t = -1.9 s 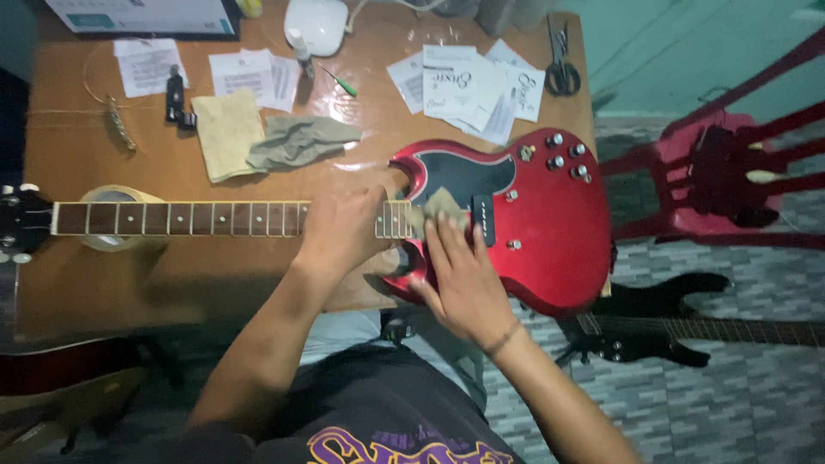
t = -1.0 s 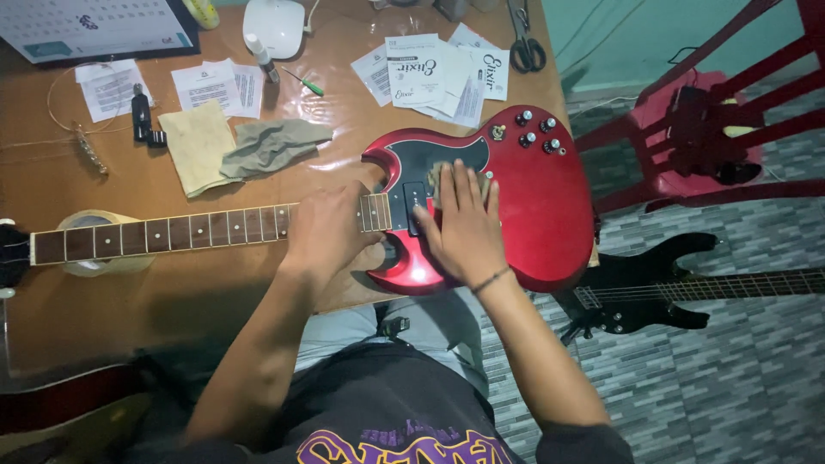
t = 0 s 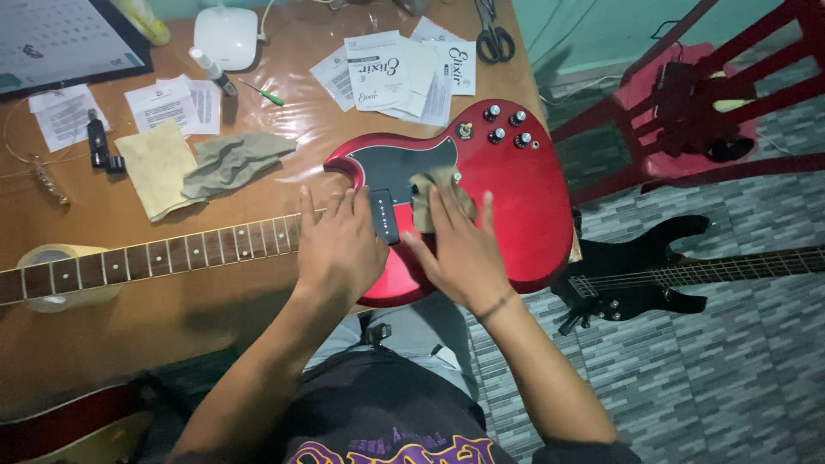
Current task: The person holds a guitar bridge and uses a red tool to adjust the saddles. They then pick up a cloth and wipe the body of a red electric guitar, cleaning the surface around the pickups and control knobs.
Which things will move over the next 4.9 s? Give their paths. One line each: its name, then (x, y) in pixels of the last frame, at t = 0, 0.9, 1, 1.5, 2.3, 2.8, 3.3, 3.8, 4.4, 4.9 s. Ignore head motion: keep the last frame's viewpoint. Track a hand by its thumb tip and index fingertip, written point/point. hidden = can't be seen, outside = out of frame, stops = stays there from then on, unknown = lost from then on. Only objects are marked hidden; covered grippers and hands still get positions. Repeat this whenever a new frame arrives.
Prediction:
small olive-grey wiping cloth: (438, 197) (518, 179) (497, 199) (549, 193) (519, 235) (389, 273) (422, 269) (546, 255) (493, 208) (474, 189)
left hand: (377, 247)/(363, 195) (403, 253)/(369, 182) (404, 256)/(375, 180) (443, 244)/(422, 180) (438, 235)/(428, 183) (371, 225)/(357, 185) (409, 243)/(410, 199) (441, 244)/(442, 188) (438, 234)/(433, 170) (438, 233)/(432, 168)
right hand: (402, 237)/(430, 188) (497, 208)/(507, 184) (490, 232)/(490, 202) (527, 211)/(533, 194) (484, 257)/(499, 222) (362, 335)/(382, 280) (393, 329)/(414, 275) (525, 280)/(547, 246) (473, 240)/(481, 197) (459, 229)/(457, 191)

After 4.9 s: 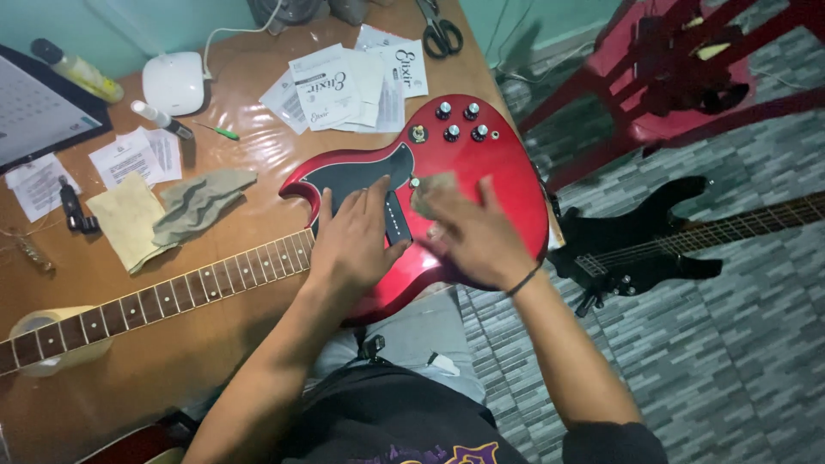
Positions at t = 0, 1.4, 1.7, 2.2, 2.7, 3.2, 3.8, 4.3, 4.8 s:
small olive-grey wiping cloth: (433, 195) (445, 107) (458, 153) (445, 145) (487, 129) (432, 111) (408, 147) (398, 141) (297, 176)
left hand: (402, 245)/(386, 180) (401, 248)/(387, 185) (400, 248)/(387, 183) (400, 249)/(385, 185) (401, 247)/(385, 183) (401, 250)/(385, 186) (399, 251)/(382, 184) (335, 265)/(292, 204) (291, 288)/(264, 235)
right hand: (422, 238)/(418, 199) (428, 120)/(445, 103) (446, 180)/(451, 167) (445, 128)/(452, 129) (478, 147)/(496, 161) (419, 157)/(425, 128) (423, 180)/(420, 176) (411, 154)/(401, 147) (309, 199)/(295, 179)

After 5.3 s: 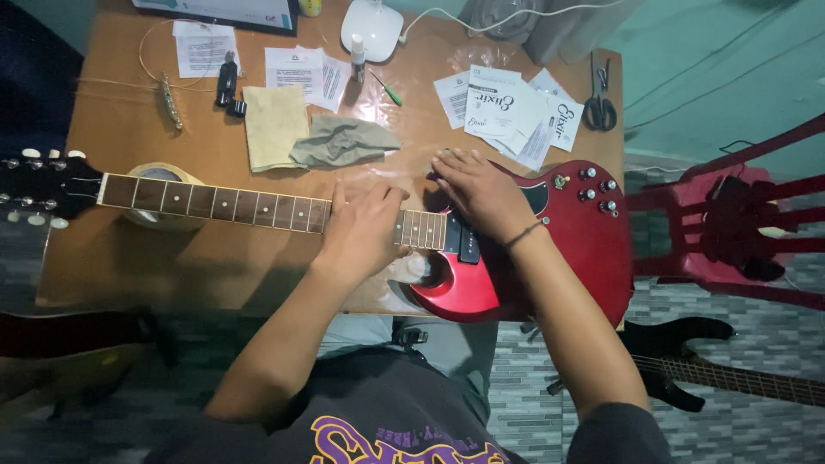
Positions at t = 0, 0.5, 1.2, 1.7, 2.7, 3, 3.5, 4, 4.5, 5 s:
small olive-grey wiping cloth: (440, 161) (467, 171) (470, 190) (450, 226) (556, 180) (556, 213) (561, 240) (559, 249) (541, 268) (526, 262)
left hand: (405, 253)/(403, 198) (402, 254)/(397, 197) (403, 252)/(398, 200) (397, 251)/(396, 207) (481, 266)/(473, 206) (496, 270)/(493, 213) (513, 273)/(511, 219) stops
right hand: (440, 185)/(428, 163) (470, 181)/(475, 172) (482, 219)/(465, 206) (434, 279)/(435, 242) (518, 195)/(550, 176) (537, 240)/(546, 214) (570, 256)/(554, 238) (573, 267)/(548, 254) (542, 278)/(540, 265) (531, 268)/(531, 259)

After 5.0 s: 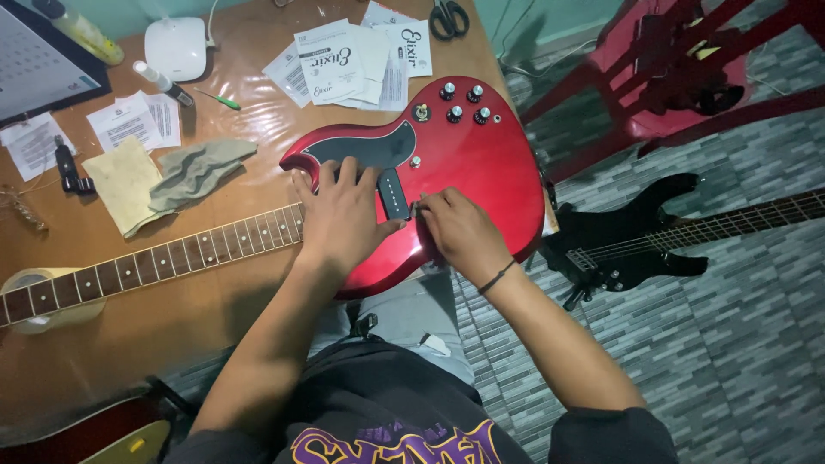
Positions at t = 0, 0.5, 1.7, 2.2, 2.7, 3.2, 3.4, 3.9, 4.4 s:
small olive-grey wiping cloth: (418, 209) (426, 193) (470, 160) (444, 223) (448, 190) (454, 222) (524, 186) (516, 199) (497, 103)
left hand: (396, 228)/(375, 177) (400, 228)/(377, 179) (414, 236)/(404, 192) (399, 225)/(387, 178) (397, 226)/(386, 176) (403, 222)/(386, 171) (402, 224)/(385, 171) (398, 223)/(383, 172) (395, 224)/(386, 172)
right hand: (424, 213)/(423, 204) (435, 193)/(429, 183) (450, 189)/(464, 162) (422, 274)/(447, 223) (441, 236)/(448, 188) (448, 278)/(454, 221) (498, 232)/(528, 185) (478, 239)/(510, 196) (491, 123)/(498, 98)

